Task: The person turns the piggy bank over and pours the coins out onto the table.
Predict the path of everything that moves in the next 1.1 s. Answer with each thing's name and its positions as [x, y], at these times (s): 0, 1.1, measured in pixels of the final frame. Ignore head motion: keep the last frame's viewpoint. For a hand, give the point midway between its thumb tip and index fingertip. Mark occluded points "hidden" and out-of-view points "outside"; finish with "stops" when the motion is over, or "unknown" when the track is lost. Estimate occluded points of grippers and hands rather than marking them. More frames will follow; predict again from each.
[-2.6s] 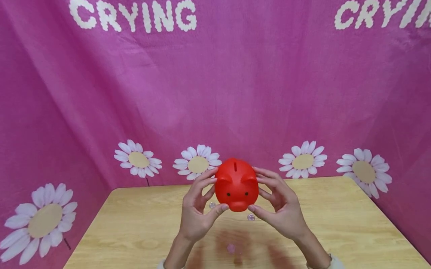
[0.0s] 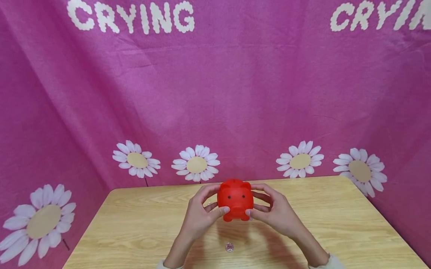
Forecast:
red piggy bank: [235, 200] [232, 213]
left hand: [229, 193] [226, 208]
right hand: [247, 197] [243, 211]

